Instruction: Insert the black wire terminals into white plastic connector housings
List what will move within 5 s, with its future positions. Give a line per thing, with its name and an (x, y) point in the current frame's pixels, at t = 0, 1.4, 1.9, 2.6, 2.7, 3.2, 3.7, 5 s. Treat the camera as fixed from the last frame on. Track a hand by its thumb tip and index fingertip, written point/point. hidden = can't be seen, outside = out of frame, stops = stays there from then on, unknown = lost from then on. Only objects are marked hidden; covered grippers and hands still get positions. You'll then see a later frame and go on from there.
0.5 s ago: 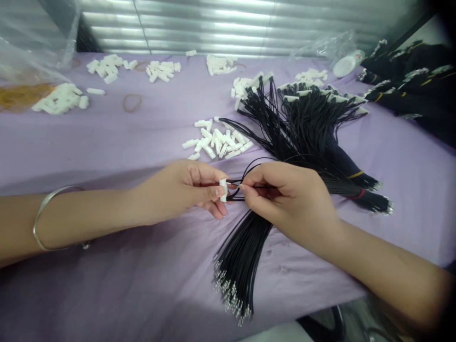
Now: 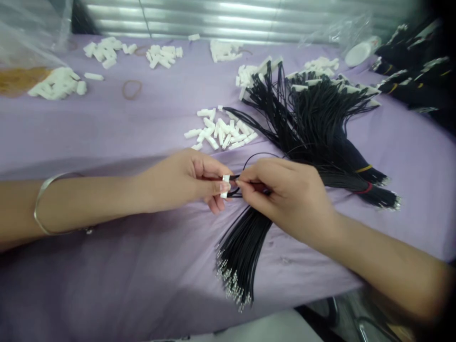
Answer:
white plastic connector housing: (225, 186) (228, 181) (227, 181) (226, 183) (226, 184) (226, 186) (228, 179) outside
black wires with metal terminals: (242, 183) (253, 171) (254, 172) (246, 176) (244, 178) (240, 180) (245, 176) (452, 78)
left hand: (233, 191)/(237, 200) (237, 185)/(234, 179) (235, 186)/(232, 178) (237, 188)/(230, 180) (236, 189)/(230, 182) (234, 191)/(230, 186) (234, 184)/(230, 178) (223, 279)/(253, 244)
right hand: (246, 182)/(244, 188) (258, 175)/(257, 183) (261, 176)/(259, 184) (251, 179)/(250, 183) (250, 180)/(250, 184) (245, 180)/(245, 186) (245, 184)/(243, 183) outside

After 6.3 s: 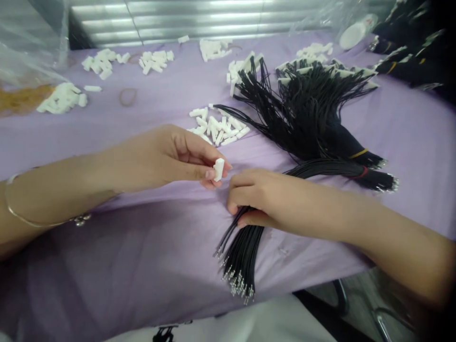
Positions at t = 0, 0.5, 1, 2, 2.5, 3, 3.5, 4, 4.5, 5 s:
white plastic connector housing: (219, 170) (214, 175) (215, 163) (212, 160) (212, 163) (213, 164) (213, 165) stops
black wires with metal terminals: (241, 213) (238, 209) (240, 187) (237, 168) (236, 171) (235, 175) stops
left hand: (219, 178)/(227, 181) (218, 187)/(215, 180) (220, 171)/(220, 163) (218, 167)/(219, 160) (220, 171)/(217, 163) (222, 171)/(214, 164) (221, 172)/(213, 165) (221, 174)/(216, 166) stops
right hand: (237, 219)/(234, 222) (239, 212)/(233, 215) (229, 195)/(234, 202) (241, 168)/(246, 179) (240, 174)/(245, 182) stops

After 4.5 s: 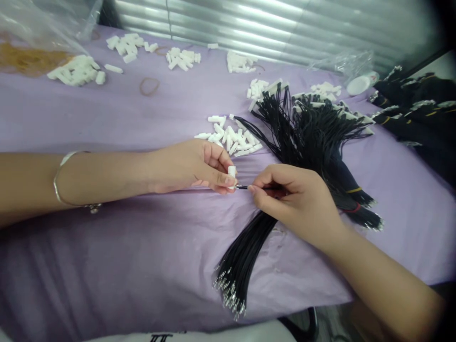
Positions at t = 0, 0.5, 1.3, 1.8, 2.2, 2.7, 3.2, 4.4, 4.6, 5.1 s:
black wires with metal terminals: (251, 188) (248, 189) (252, 189) (248, 188) (247, 188) (247, 188) (260, 183) (248, 181) (251, 187) (248, 198)
black wires with metal terminals: hidden hidden hidden hidden hidden hidden hidden (265, 192) (267, 181) (257, 181)
left hand: (237, 184)/(236, 178) (236, 184)/(235, 177) (237, 186)/(234, 178) (237, 185)/(233, 178) (236, 186)/(233, 178) (240, 184)/(233, 175) (236, 175)/(236, 172) (235, 175)/(233, 167) (235, 181)/(234, 171) (238, 187)/(240, 178)
right hand: (256, 191)/(259, 201) (254, 190)/(257, 200) (250, 189)/(248, 195) (244, 187)/(243, 196) (242, 188)/(239, 194) (244, 184)/(240, 190) unknown

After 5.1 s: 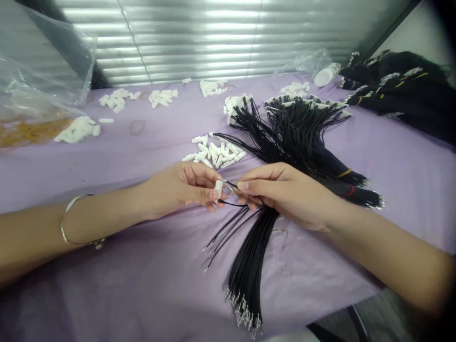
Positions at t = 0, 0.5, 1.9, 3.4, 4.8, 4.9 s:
white plastic connector housing: (218, 190) (218, 191) (217, 197) (219, 194) (219, 201) (218, 201)
black wires with metal terminals: (236, 205) (237, 203) (233, 208) (231, 204) (228, 210) (226, 210)
black wires with metal terminals: (239, 188) (241, 187) (235, 191) (238, 193) (234, 198) (234, 200)
left hand: (224, 197)/(225, 189) (225, 197)/(224, 190) (227, 202)/(220, 195) (224, 200)/(222, 196) (225, 207)/(221, 202) (225, 206)/(221, 202)
right hand: (238, 188)/(238, 197) (243, 189)/(247, 197) (238, 194)/(241, 205) (243, 196)/(244, 207) (233, 201)/(235, 209) (231, 201)/(232, 207)

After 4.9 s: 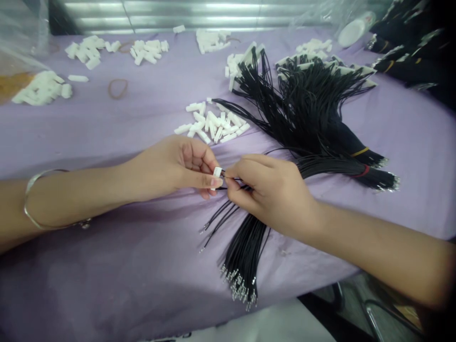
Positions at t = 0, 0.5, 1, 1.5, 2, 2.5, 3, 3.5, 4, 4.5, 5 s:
white plastic connector housing: (216, 179) (216, 172) (215, 174) (216, 177) (216, 179) (201, 140) (205, 140) (208, 150) (210, 161) (211, 165) (212, 167)
black wires with metal terminals: (224, 189) (235, 182) (235, 185) (232, 188) (226, 187) (236, 153) (239, 148) (236, 153) (235, 163) (234, 165) (232, 166)
black wires with metal terminals: (234, 179) (235, 172) (244, 172) (241, 176) (232, 177) (238, 141) (243, 143) (235, 141) (235, 154) (234, 158) (232, 162)
black wires with metal terminals: hidden hidden hidden hidden hidden (223, 220) (230, 213) (247, 162) (245, 173) (244, 176) (241, 173)
left hand: (223, 185)/(218, 180) (222, 179)/(217, 171) (225, 181)/(220, 174) (223, 185)/(217, 176) (224, 186)/(217, 179) (213, 137)/(218, 124) (215, 136)/(222, 135) (220, 154)/(216, 149) (224, 165)/(211, 162) (223, 167)/(215, 161) (224, 169)/(215, 163)
right hand: (230, 179)/(231, 186) (245, 243)/(251, 249) (252, 175)/(249, 185) (249, 176)/(249, 188) (236, 173)/(239, 187) (226, 216)/(227, 220) (232, 210)/(229, 213) (252, 165)/(261, 178) (252, 174)/(256, 186) (252, 178)/(251, 187) (249, 175)/(247, 182)

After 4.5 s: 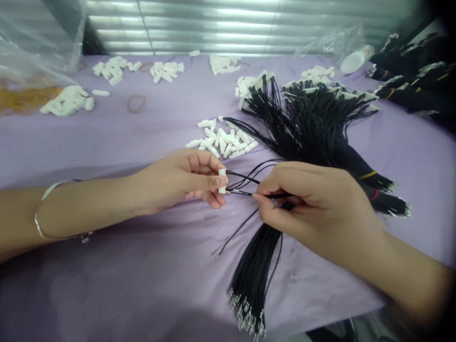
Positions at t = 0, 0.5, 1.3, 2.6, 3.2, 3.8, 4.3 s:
black wires with metal terminals: (246, 177) (243, 180) (242, 182) (236, 179) (235, 178) (248, 179) (240, 172)
black wires with metal terminals: (255, 195) (251, 192) (250, 198) (250, 196) (248, 195) (267, 192) (245, 192)
right hand: (263, 197)/(262, 207) (259, 194)/(258, 201) (254, 198)/(249, 206) (241, 195)/(238, 197) (239, 194)/(237, 200) (290, 193)/(258, 184) (242, 192)/(246, 196)

